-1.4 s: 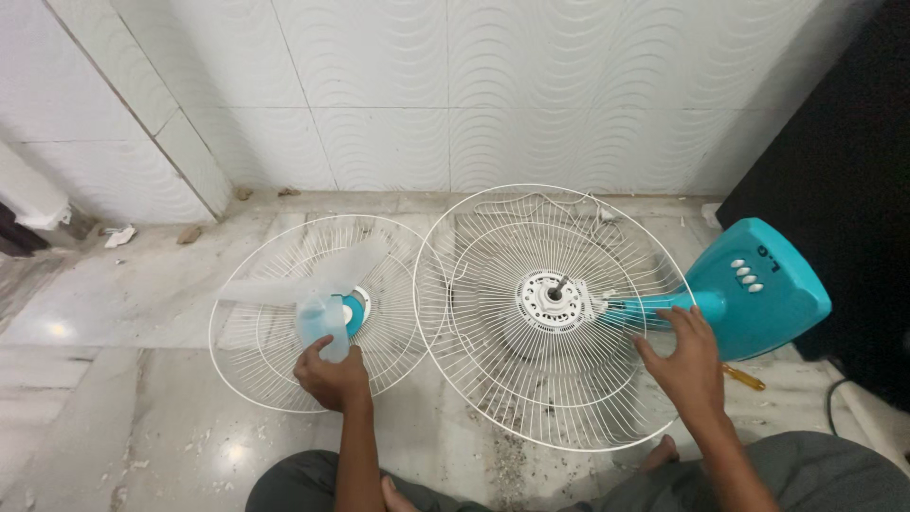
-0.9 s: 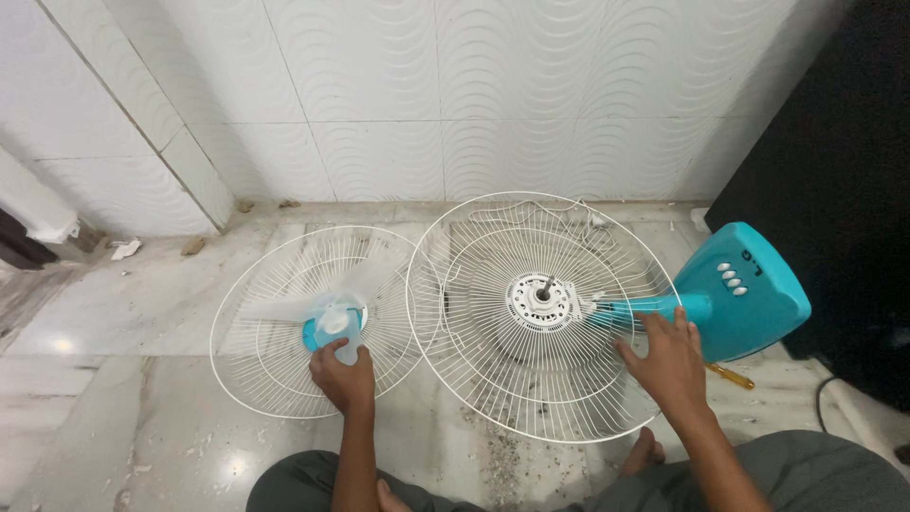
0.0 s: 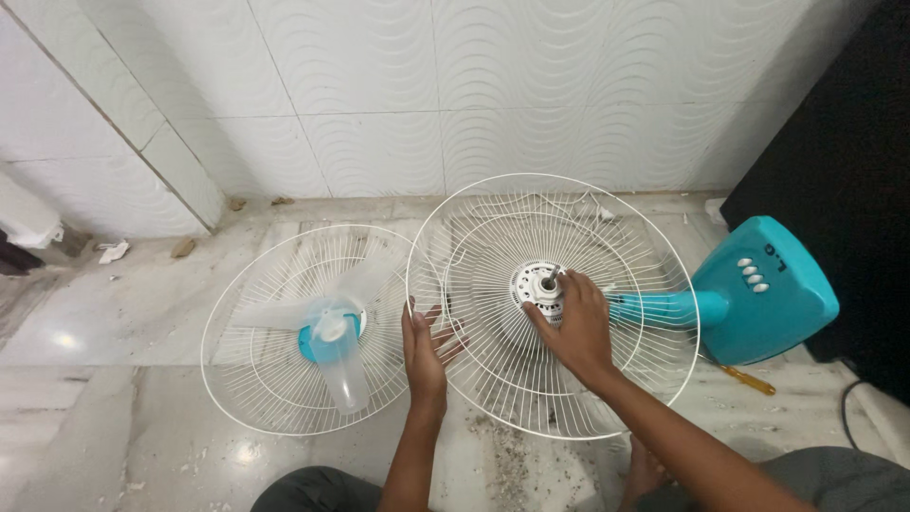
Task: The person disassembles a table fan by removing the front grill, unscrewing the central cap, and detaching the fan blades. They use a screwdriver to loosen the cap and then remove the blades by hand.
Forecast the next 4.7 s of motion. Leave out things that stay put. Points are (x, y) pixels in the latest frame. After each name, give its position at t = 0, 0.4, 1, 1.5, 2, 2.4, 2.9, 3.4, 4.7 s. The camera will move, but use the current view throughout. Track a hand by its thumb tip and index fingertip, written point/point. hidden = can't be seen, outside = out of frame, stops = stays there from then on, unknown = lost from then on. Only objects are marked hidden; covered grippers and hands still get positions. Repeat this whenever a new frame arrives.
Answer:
teal table fan with white rear grill: (609, 303) (616, 303) (619, 301) (619, 303) (618, 299) (619, 293) (610, 308) (632, 291) (614, 296)
left hand: (416, 314)/(410, 298) (428, 298)/(428, 286) (442, 315)/(438, 279) (448, 319)/(442, 277) (444, 327)/(437, 286) (446, 330)/(436, 288) stops
right hand: (526, 307)/(562, 276) (526, 291)/(559, 276) (534, 289)/(554, 251) (540, 304)/(551, 274) (540, 303)/(538, 273) (541, 305)/(534, 275) (551, 310)/(527, 281) (544, 311)/(535, 256) (528, 291)/(556, 268)

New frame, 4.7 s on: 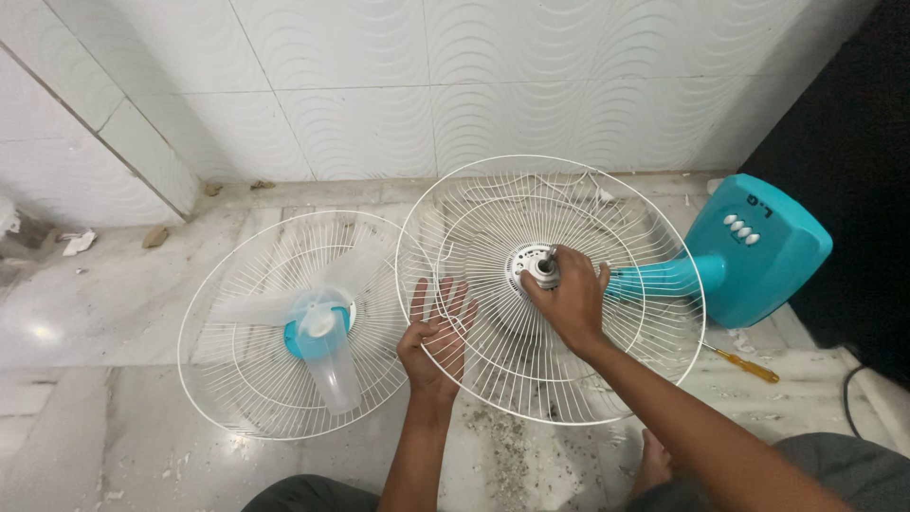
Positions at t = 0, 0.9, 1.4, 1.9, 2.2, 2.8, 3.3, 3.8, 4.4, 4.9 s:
teal table fan with white rear grill: (611, 283) (619, 283) (629, 284) (630, 285) (616, 285) stops
right hand: (523, 278)/(551, 255) (545, 292)/(529, 260) (546, 293)/(566, 246) (535, 290)/(569, 264) (523, 284)/(560, 268) (524, 284)/(555, 269) (532, 285)/(554, 258) (534, 290)/(541, 257) (530, 283)/(562, 273) (526, 283)/(564, 260)

